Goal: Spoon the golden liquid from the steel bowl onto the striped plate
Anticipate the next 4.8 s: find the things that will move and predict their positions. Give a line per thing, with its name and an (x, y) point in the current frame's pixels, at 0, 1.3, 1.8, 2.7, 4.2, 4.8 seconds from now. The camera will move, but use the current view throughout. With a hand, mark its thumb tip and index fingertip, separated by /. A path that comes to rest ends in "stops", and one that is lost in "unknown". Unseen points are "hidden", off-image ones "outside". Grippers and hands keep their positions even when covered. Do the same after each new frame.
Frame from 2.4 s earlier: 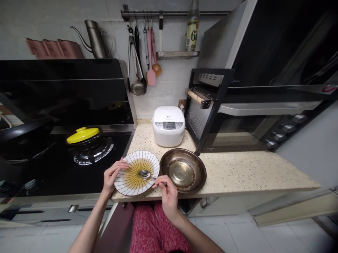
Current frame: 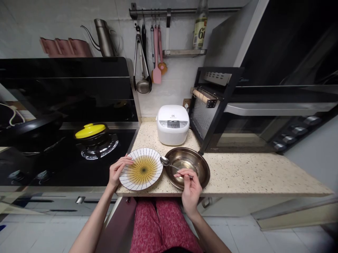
metal spoon: (169, 164) (184, 169) (186, 167) (188, 167) (151, 172) (152, 169)
right hand: (187, 174)/(181, 176) (195, 179)/(190, 180) (195, 176)/(191, 177) (193, 178)/(186, 178) (161, 184)/(155, 188) (160, 182)/(155, 186)

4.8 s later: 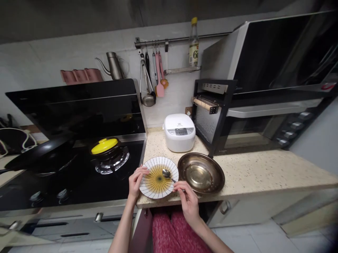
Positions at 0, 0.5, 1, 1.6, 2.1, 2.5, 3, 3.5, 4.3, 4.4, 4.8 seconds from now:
metal spoon: (170, 176) (167, 180) (168, 181) (166, 183) (165, 181) (168, 179) (173, 177) (192, 173) (197, 181) (194, 178) (173, 181)
right hand: (180, 189)/(175, 193) (179, 189)/(174, 194) (178, 189)/(174, 195) (177, 189)/(172, 194) (180, 186)/(174, 191) (183, 185)/(178, 190) (190, 185)/(185, 190) (208, 187)/(202, 189) (202, 198)/(195, 198) (204, 196)/(198, 197) (187, 193)/(181, 197)

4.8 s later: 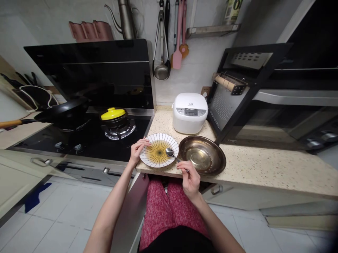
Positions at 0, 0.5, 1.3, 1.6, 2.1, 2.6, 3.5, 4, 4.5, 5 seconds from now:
metal spoon: (173, 155) (169, 158) (171, 155) (173, 154) (189, 155) (194, 158) (171, 155) (169, 157) (169, 156) (174, 154)
right hand: (184, 168)/(178, 170) (179, 166)/(174, 169) (184, 166)/(179, 168) (188, 166)/(182, 168) (202, 170)/(196, 170) (201, 173)/(195, 172) (183, 168)/(177, 170) (178, 166)/(173, 169) (182, 166)/(176, 169) (189, 166)/(183, 168)

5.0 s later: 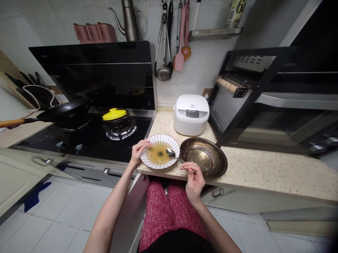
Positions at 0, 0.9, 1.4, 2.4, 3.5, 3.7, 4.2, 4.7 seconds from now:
metal spoon: (175, 156) (192, 156) (194, 157) (194, 162) (196, 159) (196, 158) (193, 155) (173, 159)
right hand: (190, 168)/(184, 170) (206, 169)/(199, 169) (207, 170)/(200, 170) (195, 178)/(187, 175) (198, 173)/(191, 169) (197, 172)/(191, 169) (198, 172)/(191, 168) (181, 174)/(175, 172)

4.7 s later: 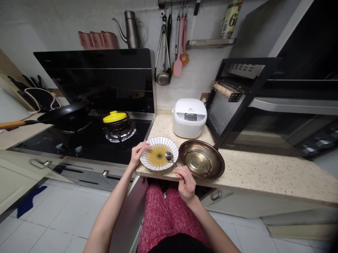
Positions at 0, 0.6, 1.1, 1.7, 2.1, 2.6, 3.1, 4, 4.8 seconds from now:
metal spoon: (172, 160) (170, 161) (169, 160) (168, 159) (167, 159) (171, 157) (178, 156) (196, 160) (180, 157)
right hand: (180, 175)/(173, 173) (177, 169)/(172, 170) (178, 168)/(172, 169) (178, 167)/(173, 170) (179, 167)/(173, 170) (183, 168)/(177, 170) (193, 169)/(186, 170) (202, 174)/(197, 173) (191, 172)/(185, 173)

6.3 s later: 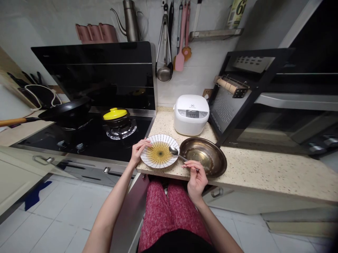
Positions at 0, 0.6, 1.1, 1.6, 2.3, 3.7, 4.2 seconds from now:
metal spoon: (178, 155) (190, 155) (191, 158) (192, 157) (171, 159) (182, 154) (194, 155)
right hand: (193, 167)/(187, 168) (202, 169)/(197, 169) (196, 173)/(189, 170) (194, 174)/(187, 170) (178, 170)/(173, 171) (198, 169)/(192, 169) (205, 171)/(199, 170)

